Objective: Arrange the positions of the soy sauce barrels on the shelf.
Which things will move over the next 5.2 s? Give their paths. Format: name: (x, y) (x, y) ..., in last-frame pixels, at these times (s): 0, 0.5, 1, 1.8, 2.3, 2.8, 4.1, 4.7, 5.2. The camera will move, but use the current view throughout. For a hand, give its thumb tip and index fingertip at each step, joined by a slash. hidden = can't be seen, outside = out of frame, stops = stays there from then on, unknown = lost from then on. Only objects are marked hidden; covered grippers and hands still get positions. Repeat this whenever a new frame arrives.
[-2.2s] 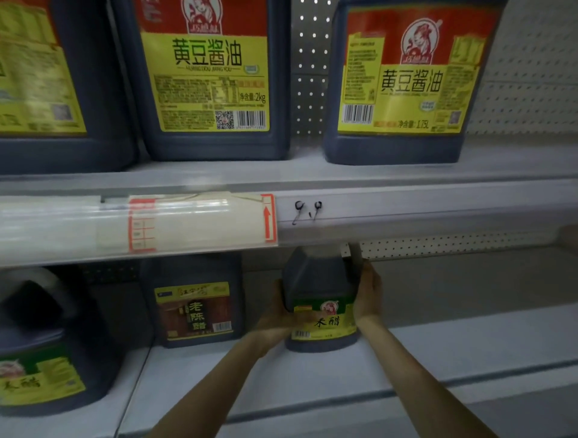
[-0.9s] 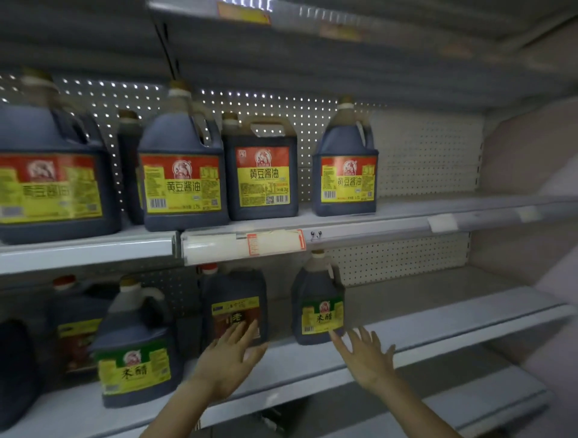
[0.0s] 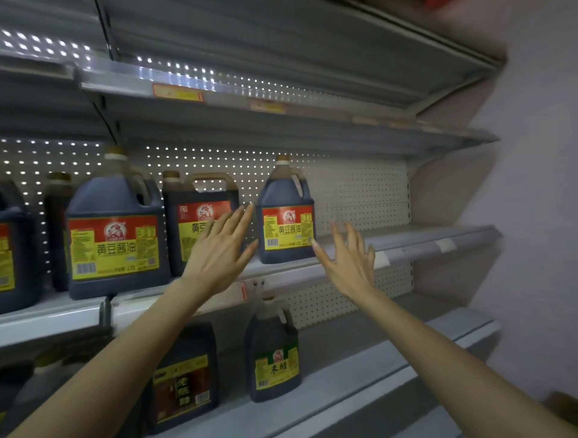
tapered soy sauce jug with side handle: (285, 217) (286, 217) (286, 220) (347, 214) (369, 210) (376, 211) stops
square soy sauce jug with top handle: (199, 226) (199, 226) (199, 226) (199, 226) (199, 226) (199, 226) (199, 226) (207, 228) (223, 225)
left hand: (258, 242)/(248, 201) (287, 229)/(259, 198) (269, 213)/(256, 203) (342, 240)/(315, 201) (369, 238)/(348, 217) (374, 235)/(354, 215) (208, 197)/(198, 167) (202, 190)/(190, 173) (223, 194)/(180, 163)
right hand: (311, 241)/(333, 219) (326, 232)/(348, 216) (287, 206)/(311, 192) (326, 191)/(352, 170) (355, 190)/(376, 169) (362, 190)/(383, 171) (206, 203)/(223, 173) (212, 205)/(220, 208) (229, 205)/(237, 203)

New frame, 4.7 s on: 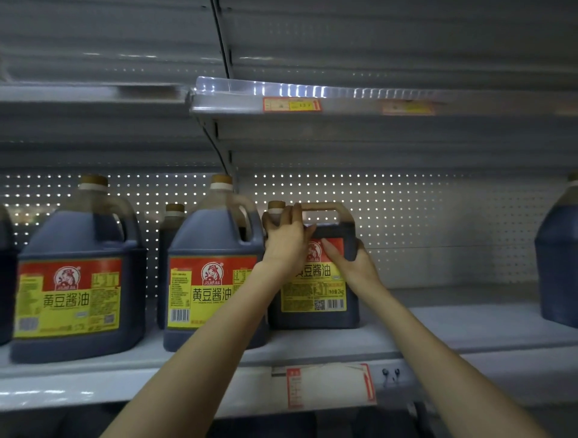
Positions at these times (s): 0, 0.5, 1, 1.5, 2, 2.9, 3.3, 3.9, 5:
square soy sauce jug with top handle: (313, 271) (334, 269) (384, 271) (424, 274) (499, 274) (511, 271) (516, 265) stops
left hand: (310, 222)/(296, 201) (337, 228)/(287, 190) (367, 234)/(347, 238) (411, 234)/(377, 231) (499, 233)/(437, 229) (503, 238)/(448, 232) (494, 260)/(447, 216) (237, 270)/(210, 215) (183, 264)/(172, 233)
right hand: (322, 243)/(329, 244) (343, 242)/(352, 240) (400, 243)/(405, 235) (471, 276)/(491, 225) (557, 271)/outside (558, 275)/outside (529, 286)/(543, 237) (311, 292)/(331, 237) (194, 281)/(260, 223)

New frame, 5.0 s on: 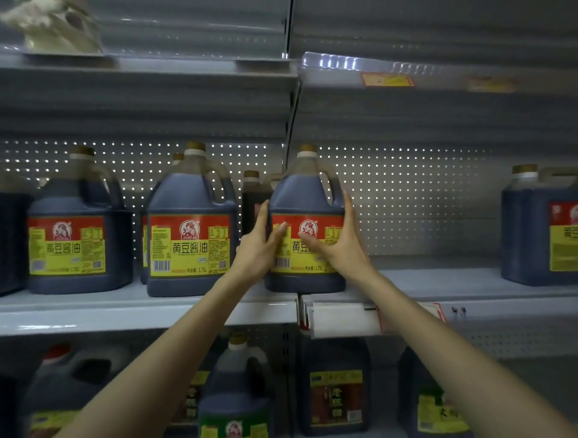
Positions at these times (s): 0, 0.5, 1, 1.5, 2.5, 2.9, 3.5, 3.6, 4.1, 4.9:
tapered soy sauce jug with side handle: (307, 228) (338, 229) (403, 229) (442, 229) (480, 227) stops
square soy sauce jug with top handle: (256, 212) (256, 212) (256, 212) (256, 212) (256, 212) (256, 212) (256, 212) (256, 212) (282, 228) (315, 226)
left hand: (285, 221)/(267, 195) (317, 225)/(296, 195) (392, 243)/(363, 198) (434, 243)/(411, 213) (477, 243)/(448, 228) (476, 243)/(448, 234) (406, 215)/(383, 188) (360, 208)/(340, 177) (303, 181)/(284, 175) (340, 176)/(322, 175)
right hand: (296, 235)/(343, 189) (331, 236)/(366, 192) (426, 224)/(441, 188) (508, 219)/(541, 188) (505, 226)/(539, 193) (505, 230)/(542, 196) (430, 218)/(446, 182) (417, 226)/(428, 191) (414, 233)/(432, 198) (420, 228)/(453, 194)

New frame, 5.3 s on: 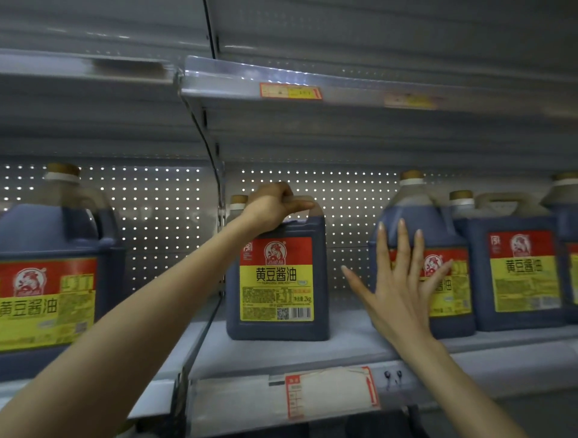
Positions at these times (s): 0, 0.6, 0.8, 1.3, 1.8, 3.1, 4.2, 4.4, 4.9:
square soy sauce jug with top handle: (277, 271) (283, 270) (283, 271) (311, 274) (332, 274) stops
tapered soy sauce jug with side handle: (52, 280) (52, 280) (52, 280) (52, 280) (52, 280) (57, 275) (138, 274) (181, 271) (228, 270)
left hand: (313, 201)/(293, 205) (276, 240)/(261, 240) (275, 256)/(272, 259) (306, 252)/(282, 241) (326, 249)/(296, 242) (69, 267)/outside (108, 252)/(102, 263) (148, 249)/(153, 257) (213, 245)/(200, 253)
right hand: (346, 266)/(382, 224) (345, 267)/(381, 225) (345, 269)/(381, 224) (342, 274)/(381, 223) (343, 270)/(387, 222) (238, 275)/(275, 223) (229, 278)/(273, 225) (227, 278)/(272, 223) (227, 282)/(272, 224)

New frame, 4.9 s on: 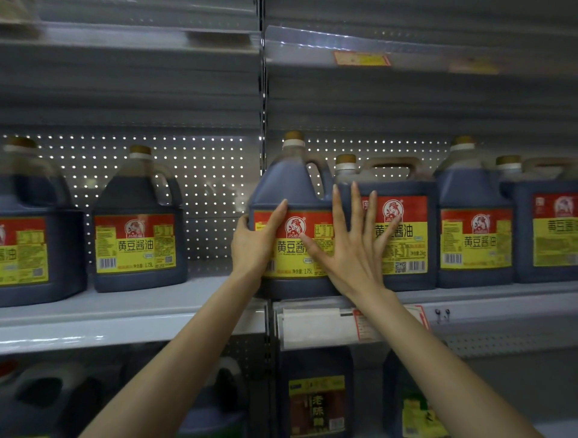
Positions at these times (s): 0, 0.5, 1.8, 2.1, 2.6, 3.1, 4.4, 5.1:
tapered soy sauce jug with side handle: (139, 228) (139, 228) (134, 227) (139, 229) (146, 229) (158, 229) (196, 227) (189, 227)
left hand: (292, 201)/(266, 212) (284, 207)/(266, 214) (146, 221)/(94, 197) (147, 222)/(128, 222) (143, 223)/(136, 228) (148, 227)/(147, 224) (183, 222)/(186, 219) (161, 227)/(169, 216)
right hand: (303, 233)/(337, 185) (297, 237)/(326, 189) (223, 244)/(260, 193) (227, 247)/(262, 194) (230, 246)/(264, 197) (226, 244)/(262, 197) (220, 245)/(261, 196) (195, 256)/(236, 202)

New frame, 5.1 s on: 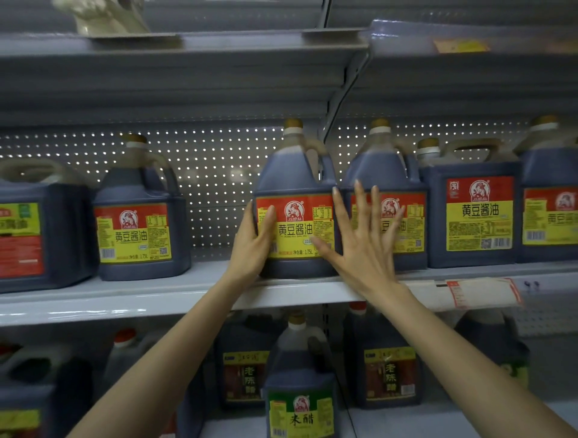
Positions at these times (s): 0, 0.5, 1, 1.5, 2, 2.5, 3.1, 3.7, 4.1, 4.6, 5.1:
tapered soy sauce jug with side handle: (140, 217) (140, 217) (141, 217) (144, 217) (150, 216) (161, 216) (195, 215) (208, 213) (208, 214) (200, 214) (194, 215)
left hand: (276, 209)/(270, 201) (191, 221)/(157, 191) (156, 222)/(93, 196) (136, 217)/(120, 212) (136, 215)/(128, 213) (145, 218)/(146, 225) (175, 212)/(184, 222) (192, 210)/(195, 218) (194, 211)/(195, 217) (185, 217)/(189, 216) (93, 294)/(87, 247)
right hand: (310, 234)/(337, 186) (223, 243)/(246, 195) (221, 238)/(245, 194) (232, 237)/(254, 193) (236, 237)/(256, 190) (236, 234)/(262, 191) (230, 232)/(262, 190) (231, 231)/(267, 190) (231, 232)/(267, 191) (229, 238)/(263, 186) (198, 278)/(226, 224)

